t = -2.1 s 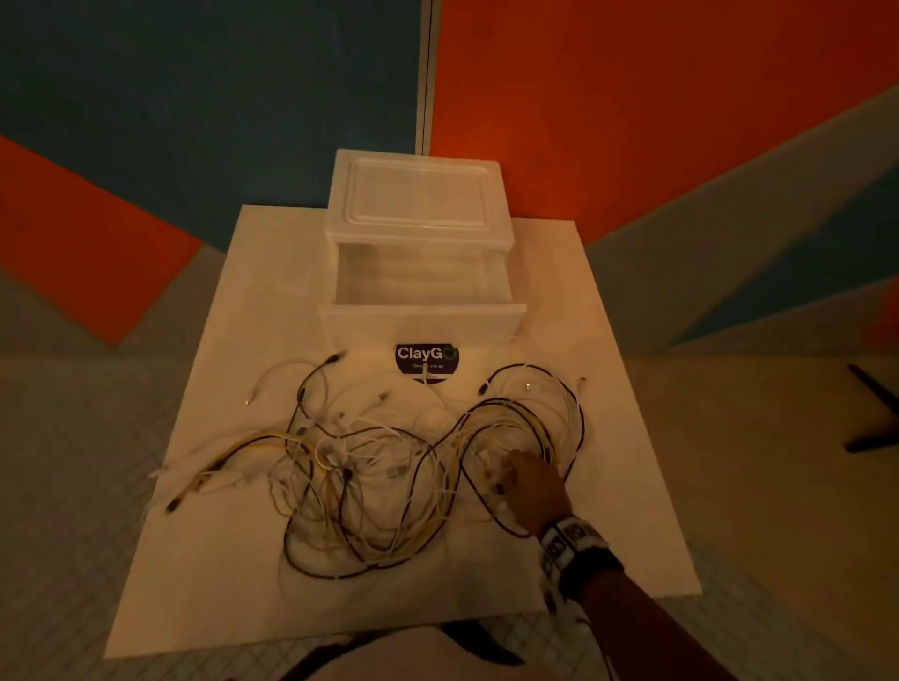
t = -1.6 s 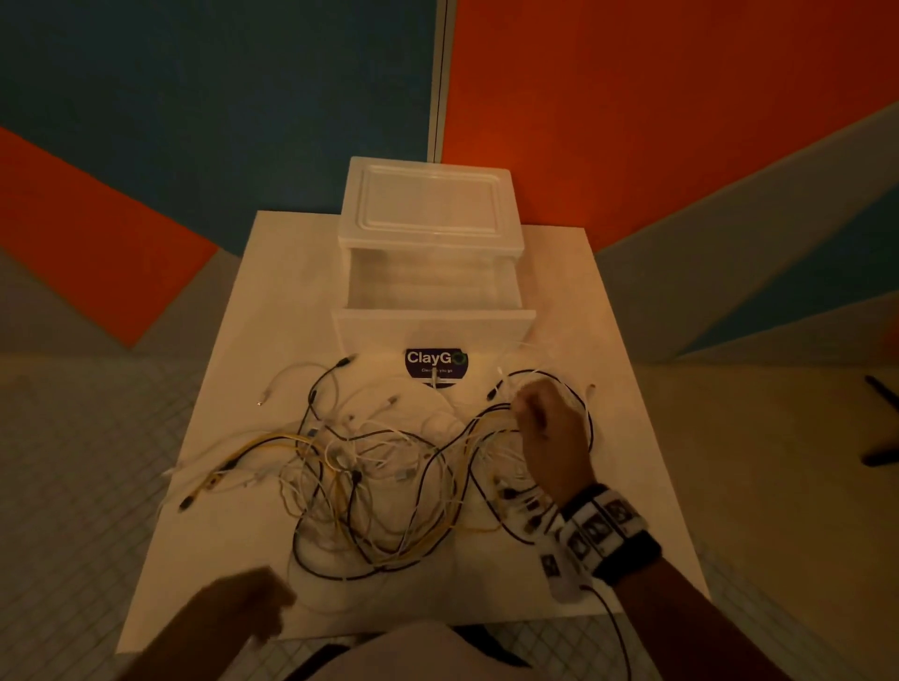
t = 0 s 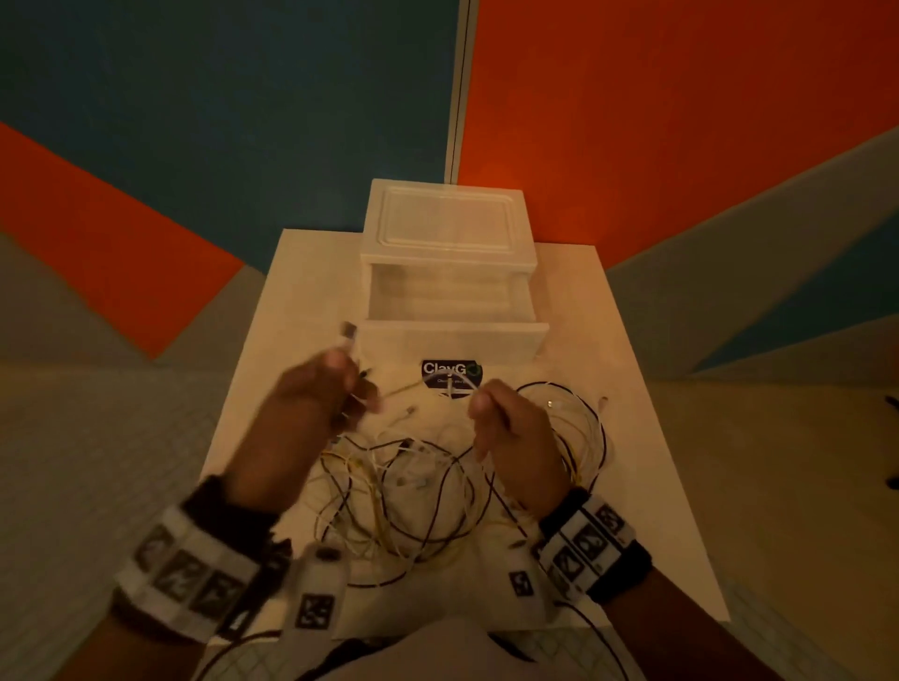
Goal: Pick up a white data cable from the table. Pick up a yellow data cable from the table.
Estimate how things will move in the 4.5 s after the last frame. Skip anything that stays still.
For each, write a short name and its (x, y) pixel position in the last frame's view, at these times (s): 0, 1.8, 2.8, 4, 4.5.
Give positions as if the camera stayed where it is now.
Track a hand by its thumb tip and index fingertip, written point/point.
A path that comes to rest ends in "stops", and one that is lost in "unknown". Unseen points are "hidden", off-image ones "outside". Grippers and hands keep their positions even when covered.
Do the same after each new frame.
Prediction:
white data cable: (393, 388) (343, 420) (311, 429) (324, 425) (313, 432)
yellow data cable: (414, 550) (414, 550) (414, 550) (414, 550) (488, 513)
left hand: (339, 357)/(361, 391) (339, 432)/(344, 476) (316, 439)/(317, 477) (318, 438)/(329, 469) (312, 442)/(317, 477)
right hand: (479, 393)/(477, 421) (546, 608)/(530, 569) (576, 479)/(593, 473) (579, 472)/(582, 464) (573, 470)/(579, 475)

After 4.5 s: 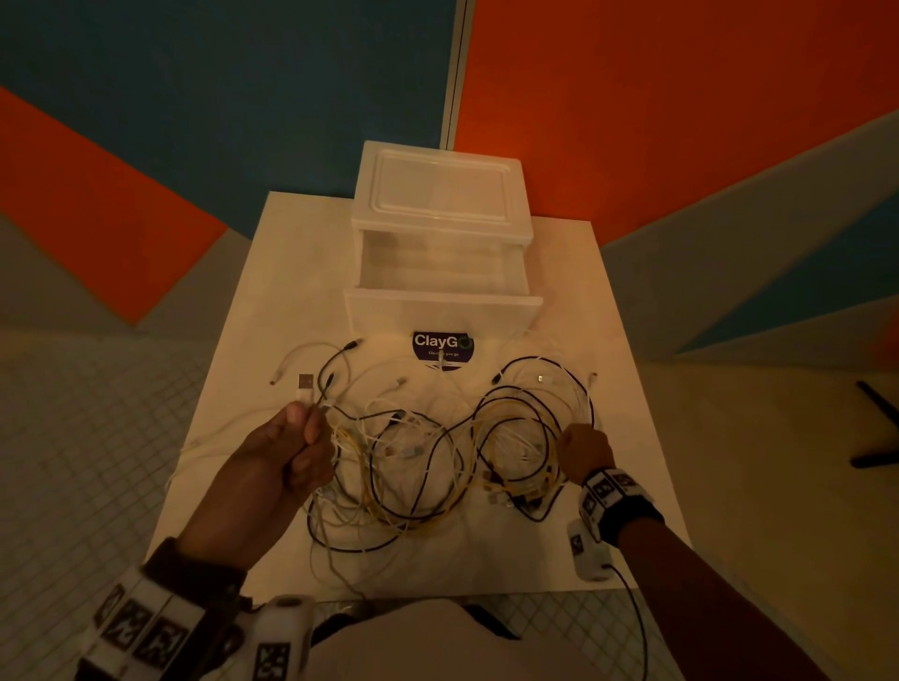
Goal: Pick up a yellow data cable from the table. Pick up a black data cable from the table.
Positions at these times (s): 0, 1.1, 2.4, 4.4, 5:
white data cable: (305, 396) (343, 374) (359, 352) (256, 371) (256, 412)
yellow data cable: (485, 477) (392, 384) (375, 368) (267, 381) (270, 424)
left hand: (303, 406)/(308, 441) (346, 379)/(380, 389) (362, 366)/(373, 390) (269, 404)/(276, 426) (271, 438)/(276, 470)
right hand: (561, 443)/(566, 447) (418, 392)/(411, 393) (400, 399)/(407, 422) (577, 582)/(563, 543) (389, 600)/(376, 574)

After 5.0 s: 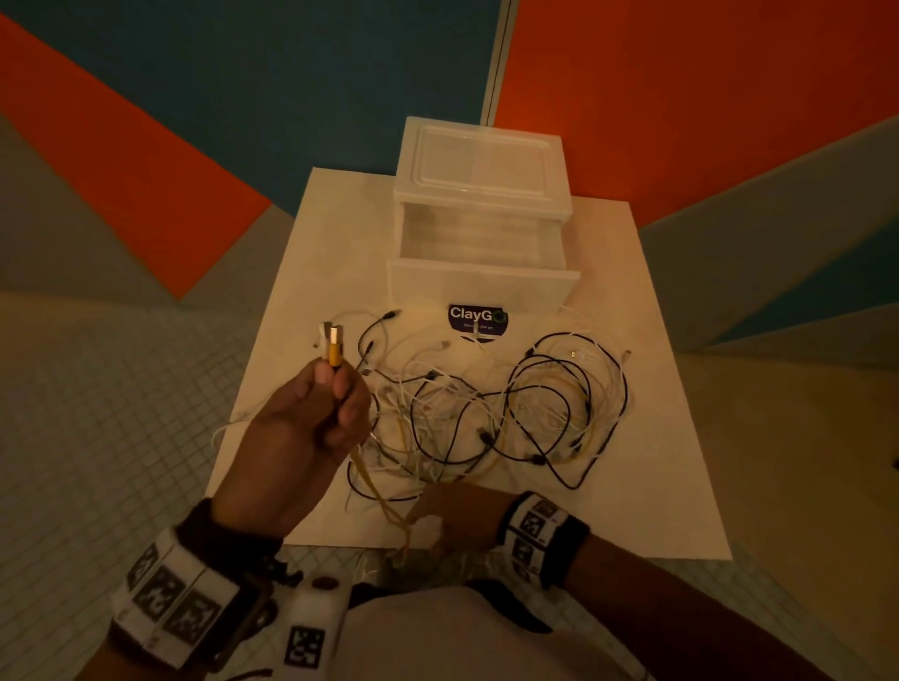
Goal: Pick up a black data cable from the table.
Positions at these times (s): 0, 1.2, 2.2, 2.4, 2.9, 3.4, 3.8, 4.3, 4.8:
white data cable: (324, 345) (416, 332) (388, 315) (407, 313) (385, 293) (421, 316) (321, 227) (383, 284) (379, 244)
yellow data cable: (336, 358) (431, 334) (399, 315) (417, 314) (398, 294) (431, 320) (332, 225) (395, 284) (392, 248)
black data cable: (457, 428) (427, 345) (416, 355) (430, 315) (410, 298) (448, 363) (410, 338) (421, 367) (404, 284)
left hand: (336, 371)/(342, 398) (422, 356)/(448, 361) (406, 334)/(421, 356) (422, 328)/(431, 359) (404, 316)/(415, 343) (428, 334)/(422, 367) (351, 262)/(359, 274) (399, 300)/(397, 334) (412, 284)/(407, 312)
right hand: (427, 545)/(414, 523) (440, 379)/(422, 359) (443, 344)/(458, 355) (423, 314)/(416, 336) (421, 321)/(402, 319) (486, 355)/(492, 383) (474, 400)/(472, 420) (476, 331)/(467, 354) (441, 366)/(442, 387)

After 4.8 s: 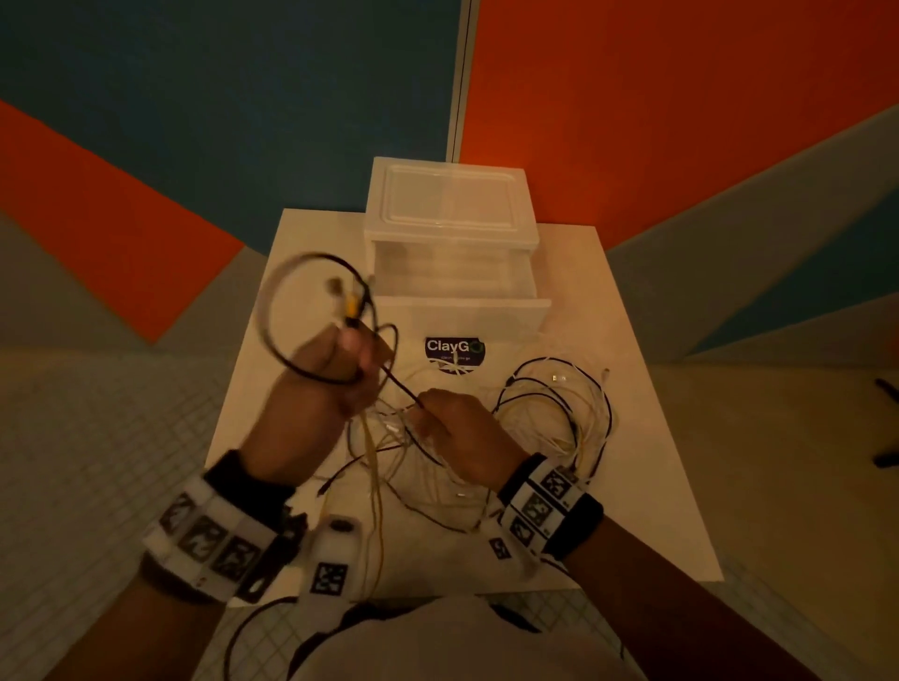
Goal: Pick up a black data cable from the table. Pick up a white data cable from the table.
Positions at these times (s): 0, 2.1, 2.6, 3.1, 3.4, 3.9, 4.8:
white data cable: (339, 302) (278, 371) (269, 373) (257, 394) (262, 384) (265, 368) (260, 377)
yellow data cable: (351, 305) (293, 371) (285, 373) (270, 393) (276, 383) (279, 367) (273, 377)
black data cable: (368, 337) (308, 369) (299, 374) (283, 391) (288, 381) (291, 364) (284, 376)
white data cable: hidden (465, 422) (465, 422) (465, 422) (465, 407) (482, 387) (436, 290)
left hand: (374, 339)/(371, 367) (309, 393)/(313, 419) (296, 396)/(310, 424) (281, 417)/(290, 440) (286, 402)/(293, 432) (285, 389)/(300, 412) (281, 396)/(292, 420)
right hand: (415, 410)/(417, 430) (595, 556)/(601, 539) (375, 570)/(373, 568) (503, 424)/(495, 426) (476, 421)/(480, 422) (512, 392)/(515, 408) (477, 277)/(479, 292)

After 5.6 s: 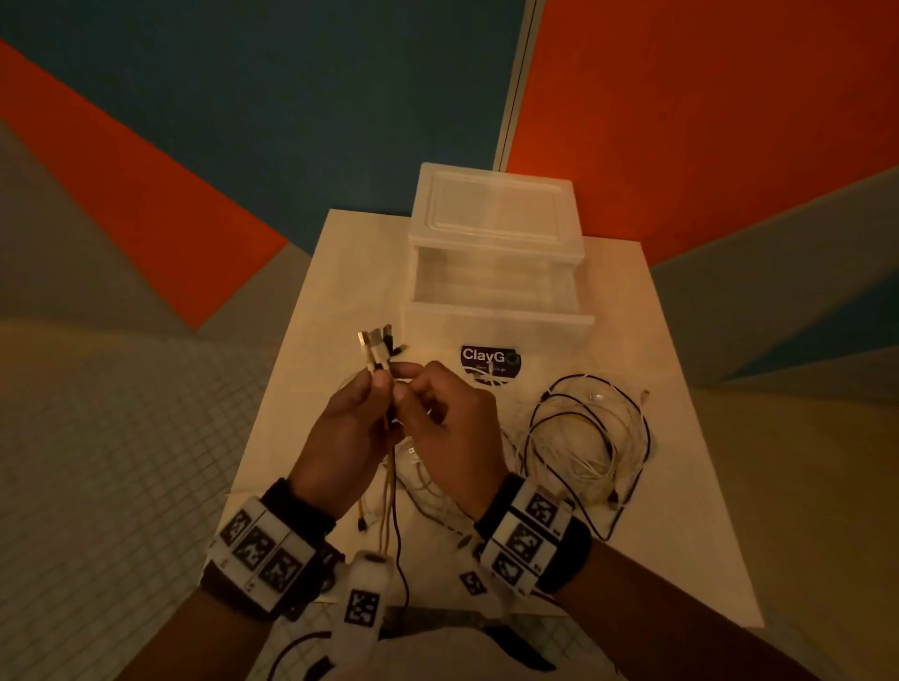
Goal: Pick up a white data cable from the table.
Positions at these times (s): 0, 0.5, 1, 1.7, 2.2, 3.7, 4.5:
white data cable: (367, 352) (373, 359) (389, 364) (388, 355) (381, 338) (337, 305) (401, 333)
yellow data cable: (377, 355) (384, 358) (401, 364) (396, 358) (389, 343) (349, 306) (413, 334)
black data cable: (389, 350) (391, 354) (407, 374) (393, 372) (387, 357) (350, 321) (412, 349)
white data cable: (382, 358) (408, 365) (430, 365) (446, 389) (434, 409) (401, 311) (459, 346)
left hand: (384, 376)/(413, 373) (389, 379)/(404, 411) (409, 384)/(424, 412) (405, 377)/(409, 396) (393, 375)/(388, 390) (358, 329)/(360, 357) (419, 358)/(420, 384)
right hand: (396, 384)/(391, 389) (403, 371)/(404, 342) (420, 357)/(412, 332) (458, 393)/(467, 421) (449, 428)/(450, 455) (497, 425)/(504, 437) (465, 450)/(462, 453)

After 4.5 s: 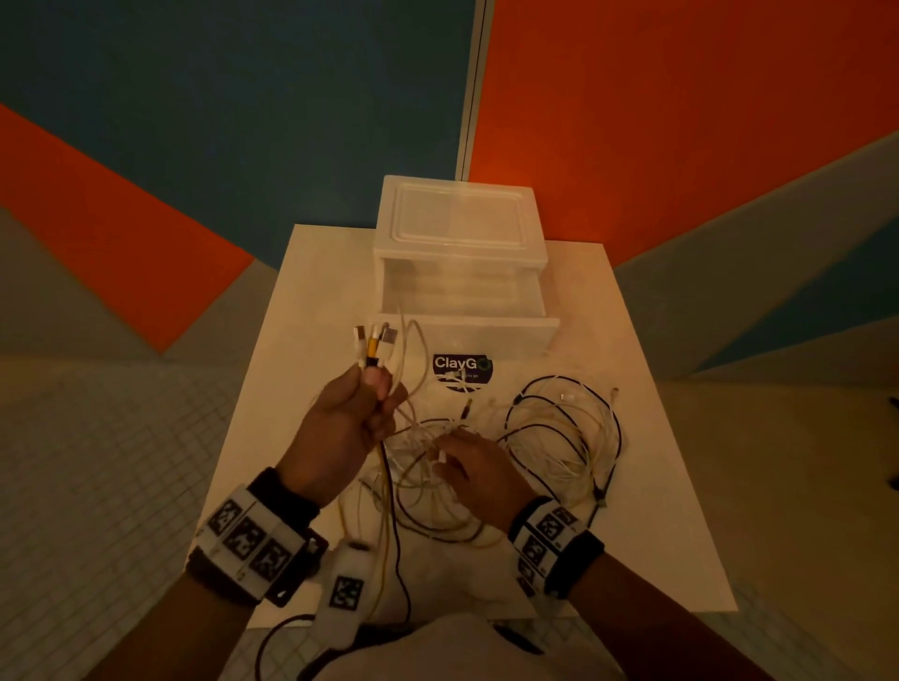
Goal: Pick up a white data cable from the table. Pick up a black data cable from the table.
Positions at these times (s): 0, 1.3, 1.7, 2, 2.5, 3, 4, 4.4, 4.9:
white data cable: (360, 347) (295, 329) (286, 331) (252, 332) (360, 378) (283, 379) (271, 404) (302, 386) (339, 377)
yellow data cable: (372, 347) (309, 326) (299, 331) (266, 330) (375, 378) (298, 379) (285, 401) (314, 384) (351, 378)
black data cable: (372, 362) (311, 342) (302, 344) (270, 345) (374, 395) (301, 395) (287, 416) (316, 399) (353, 392)
white data cable: (405, 358) (350, 325) (324, 331) (282, 329) (391, 377) (315, 377) (300, 400) (328, 385) (364, 377)
black data cable: (531, 425) (531, 425) (531, 425) (531, 425) (531, 425) (531, 425) (544, 426) (546, 461) (455, 400)
left hand: (379, 370)/(381, 397) (322, 362)/(332, 374) (310, 358)/(336, 371) (281, 355)/(293, 374) (379, 407)/(389, 433) (309, 412)/(317, 438) (300, 423)/(302, 454) (318, 410)/(328, 435) (364, 403)/(368, 420)
right hand: (436, 459)/(434, 462) (485, 416)/(475, 408) (532, 430)/(535, 449) unknown

